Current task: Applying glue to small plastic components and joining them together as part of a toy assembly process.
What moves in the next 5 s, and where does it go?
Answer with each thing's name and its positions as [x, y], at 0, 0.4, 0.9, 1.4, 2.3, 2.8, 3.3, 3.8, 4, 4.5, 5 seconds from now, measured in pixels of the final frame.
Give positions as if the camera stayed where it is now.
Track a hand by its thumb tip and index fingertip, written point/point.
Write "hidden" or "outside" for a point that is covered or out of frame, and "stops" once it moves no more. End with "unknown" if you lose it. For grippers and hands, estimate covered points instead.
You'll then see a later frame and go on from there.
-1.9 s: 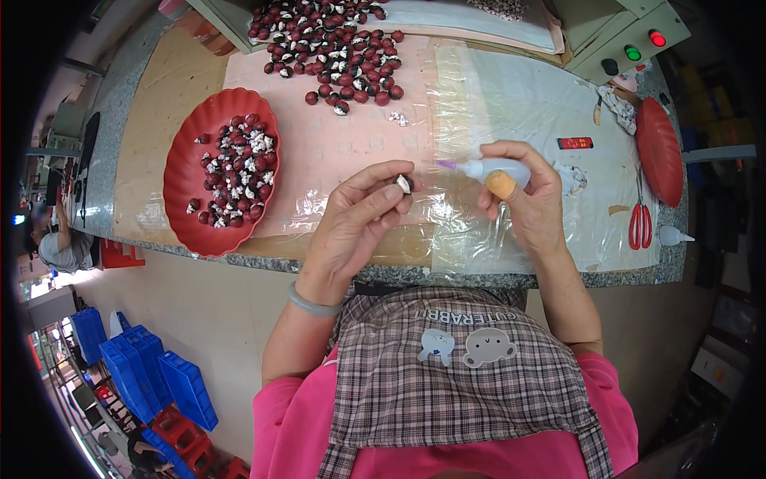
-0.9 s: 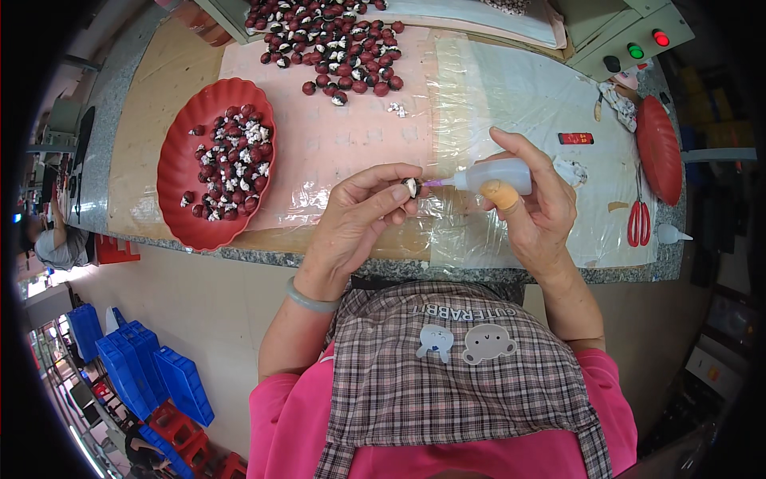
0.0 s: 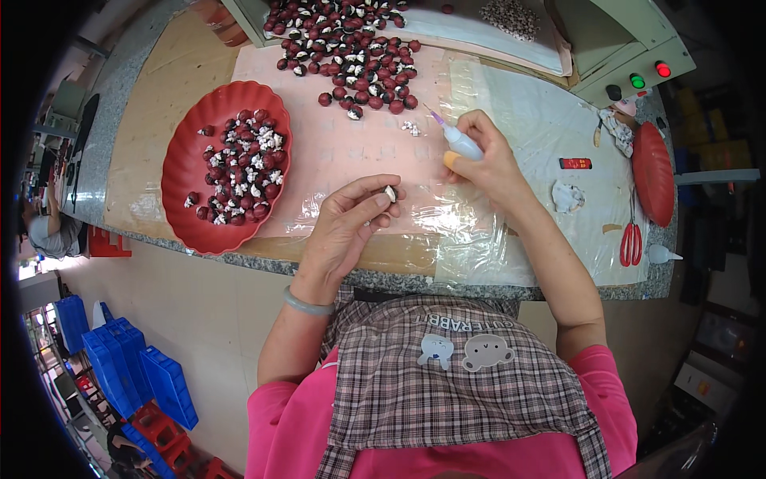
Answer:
glue bottle with purple nozzle: [462, 143] [427, 131] [457, 141] [435, 199] [472, 199] [466, 212] [466, 210] [485, 208] [488, 211] [493, 192] [515, 193]
maroon and black toy body: [390, 194] [390, 192] [387, 187] [352, 188] [405, 209] [412, 210] [416, 200] hidden hidden hidden hidden
maroon and black toy body: hidden hidden hidden hidden hidden hidden hidden hidden hidden [408, 181] [421, 195]
left hand: [385, 197]/[395, 178] [384, 197]/[396, 176] [381, 191]/[391, 172] [342, 192]/[354, 170] [403, 212]/[412, 191] [409, 220]/[418, 198] [407, 204]/[416, 189] [394, 114]/[392, 100] [392, 112]/[387, 100] [393, 178]/[412, 176] [415, 194]/[429, 185]
right hand: [446, 153]/[446, 134] [421, 138]/[419, 124] [434, 153]/[437, 146] [424, 203]/[418, 191] [435, 210]/[428, 201] [433, 216]/[435, 207] [433, 212]/[434, 195] [454, 210]/[456, 195] [462, 209]/[457, 195] [489, 194]/[483, 173] [502, 198]/[510, 158]

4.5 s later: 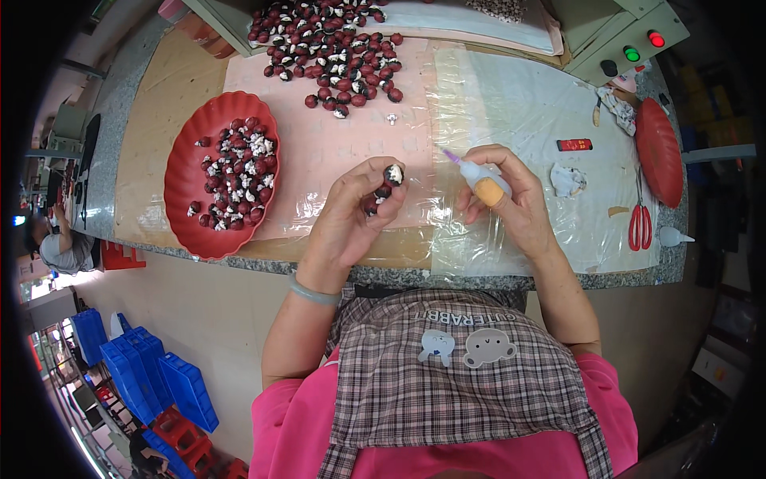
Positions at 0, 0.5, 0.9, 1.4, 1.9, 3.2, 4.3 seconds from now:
glue bottle with purple nozzle: [482, 180] [504, 179] [498, 190] [488, 192] [491, 179] [406, 111] [435, 161]
maroon and black toy body: [394, 175] [407, 188] [406, 190] [398, 191] [391, 191] [374, 188] [380, 188]
small white plastic piece: [391, 119] [391, 119] [391, 119] [391, 119] [391, 119] [384, 126] [390, 184]
left hand: [378, 173]/[398, 170] [400, 188]/[416, 178] [401, 189]/[416, 181] unknown
right hand: [477, 182]/[471, 162] [490, 186]/[497, 144] [482, 196]/[498, 140] [470, 200]/[487, 142] [478, 191]/[484, 157] [398, 123]/[399, 111] [404, 181]/[404, 178]

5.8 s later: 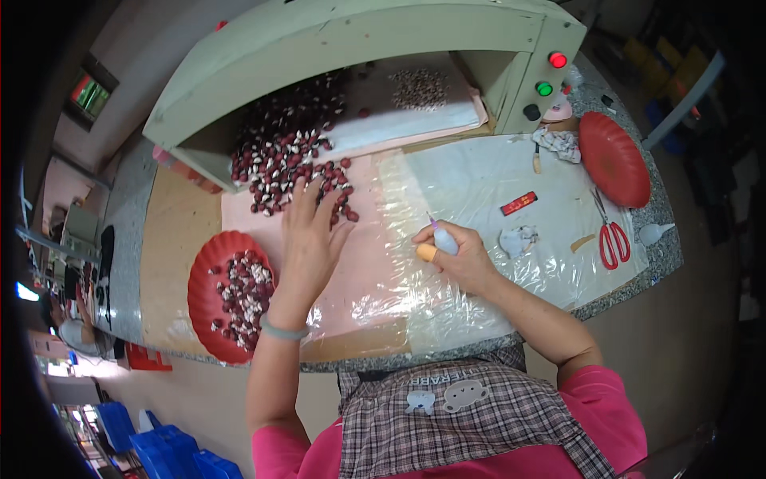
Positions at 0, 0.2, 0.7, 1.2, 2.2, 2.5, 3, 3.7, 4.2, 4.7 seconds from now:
glue bottle with purple nozzle: [444, 239] [449, 242] [447, 258] [444, 263] [436, 267] [440, 265] [483, 211] [458, 219] [464, 216] [467, 215]
handful of white plastic pieces: hidden hidden hidden hidden hidden hidden [387, 203] [416, 240] [424, 235] [424, 239]
left hand: [345, 226]/[334, 195] [423, 131]/[403, 97] [451, 102]/[444, 80] [450, 99]/[444, 85] [435, 84]/[429, 75] [423, 63]/[421, 69] [393, 178]/[397, 183] [419, 241]/[417, 230] [429, 234]/[427, 217] [418, 219]/[411, 188]
right hand: [427, 251]/[421, 242] [431, 249]/[426, 238] [428, 260]/[430, 248] [428, 269]/[427, 250] [427, 272]/[428, 251] [428, 271]/[428, 252] [458, 214]/[455, 208] [435, 222]/[434, 217] [441, 218]/[437, 212] [452, 216]/[447, 207]

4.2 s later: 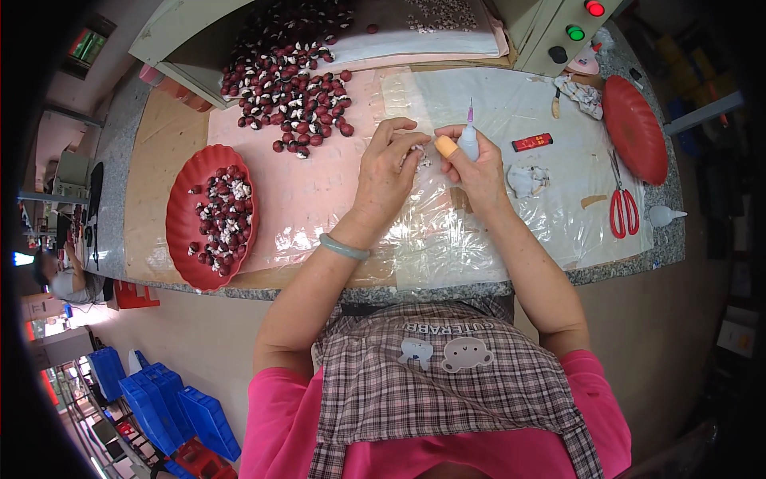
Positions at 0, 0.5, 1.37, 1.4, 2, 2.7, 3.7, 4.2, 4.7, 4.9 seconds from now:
glue bottle with purple nozzle: [468, 143] [472, 141] [422, 167] [427, 163] [425, 163] [468, 188] [462, 212] [458, 215] [458, 221] [478, 207]
maroon and black toy body: hidden hidden hidden hidden [341, 123] [366, 209] [390, 227] [393, 227] [392, 227] [379, 224]
handful of white plastic pieces: [421, 156] [421, 161] [380, 164] stops
left hand: [427, 158]/[426, 139] [417, 137]/[412, 104] [310, 131]/[315, 121] [313, 133]/[317, 123] [345, 134]/[349, 114] [364, 219]/[370, 190] [385, 234]/[392, 212] [389, 233]/[397, 214] [386, 231]/[395, 214] [374, 227]/[383, 209]
right hand: [442, 140]/[438, 135] [455, 139]/[450, 130] [402, 176]/[389, 158] [407, 171]/[394, 154] [408, 171]/[397, 149] [462, 190]/[457, 170] [461, 216]/[467, 166] [451, 219]/[461, 173] [445, 229]/[459, 188] [473, 213]/[483, 187]

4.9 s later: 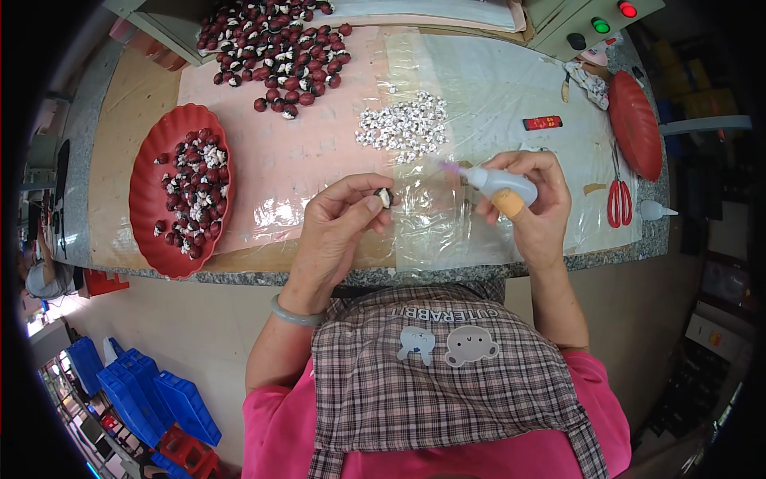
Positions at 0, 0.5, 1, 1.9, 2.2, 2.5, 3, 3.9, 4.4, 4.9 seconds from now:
glue bottle with purple nozzle: [502, 186] [468, 136] [448, 153] [458, 200] [451, 205] [469, 188] [477, 191] [493, 184] [487, 192] [497, 190]
maroon and black toy body: [383, 198] [381, 195] [377, 202] [402, 204] [400, 203] [333, 175] hidden hidden hidden hidden
maroon and black toy body: [290, 111] [290, 111] [290, 111] [290, 111] [290, 111] [290, 111] [292, 115] [398, 197] [401, 201] [394, 200]
small white plastic piece: hidden hidden hidden [411, 203] [406, 201] [338, 175] hidden hidden hidden hidden
left hand: [377, 202]/[387, 181] [375, 198]/[383, 178] [373, 206]/[379, 186] [399, 213]/[402, 189] [400, 212]/[403, 189] [331, 177]/[333, 150] [298, 121]/[292, 113] [386, 197]/[398, 181] [391, 201]/[403, 185] [381, 197]/[396, 182]
right hand: [497, 192]/[507, 164] [458, 143]/[461, 128] [450, 162]/[447, 140] [424, 206]/[426, 196] [414, 209]/[418, 197] [430, 198]/[424, 171] [448, 200]/[445, 179] [494, 187]/[498, 142] [486, 195]/[491, 148] [486, 200]/[500, 165]

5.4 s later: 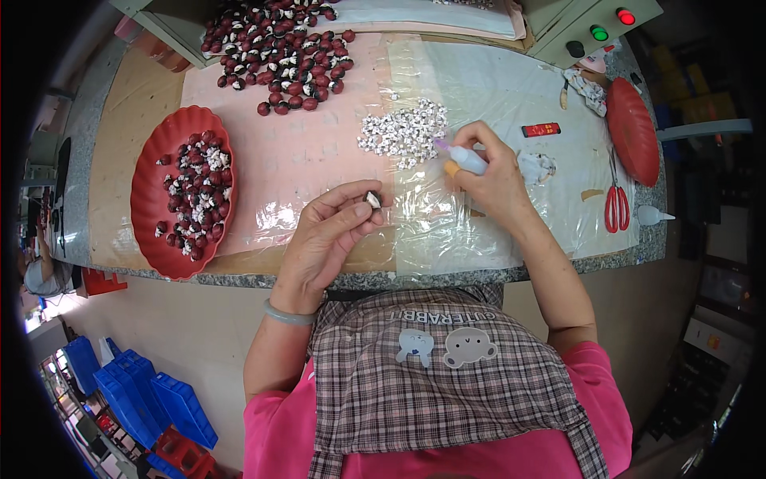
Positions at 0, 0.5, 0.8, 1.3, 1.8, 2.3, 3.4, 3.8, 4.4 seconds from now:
glue bottle with purple nozzle: [467, 159] [454, 149] [473, 157] [463, 192] [457, 204] [468, 185] [481, 182] [485, 188] [477, 195]
maroon and black toy body: [373, 200] [376, 203] [389, 202] [403, 205] [404, 210] [349, 175] hidden hidden hidden
maroon and black toy body: [310, 104] [310, 104] [310, 104] [310, 104] [310, 104] [310, 104] [376, 191] [396, 199] [399, 202]
small white plastic piece: hidden hidden [436, 174] [416, 203] [411, 209] [352, 178] hidden hidden hidden
left hand: [364, 205]/[376, 184] [368, 206]/[381, 186] [385, 204]/[397, 188] [400, 209]/[409, 191] [407, 222]/[406, 199] [349, 171]/[354, 155] [363, 181]/[387, 175] [388, 198]/[402, 185] [391, 202]/[406, 188]
right hand: [454, 168]/[456, 147] [448, 154]/[441, 145] [444, 169]/[439, 169] [429, 203]/[428, 196] [424, 210]/[425, 206] [430, 195]/[426, 174] [472, 186]/[467, 157] [481, 189]/[486, 145] [470, 199]/[478, 156]

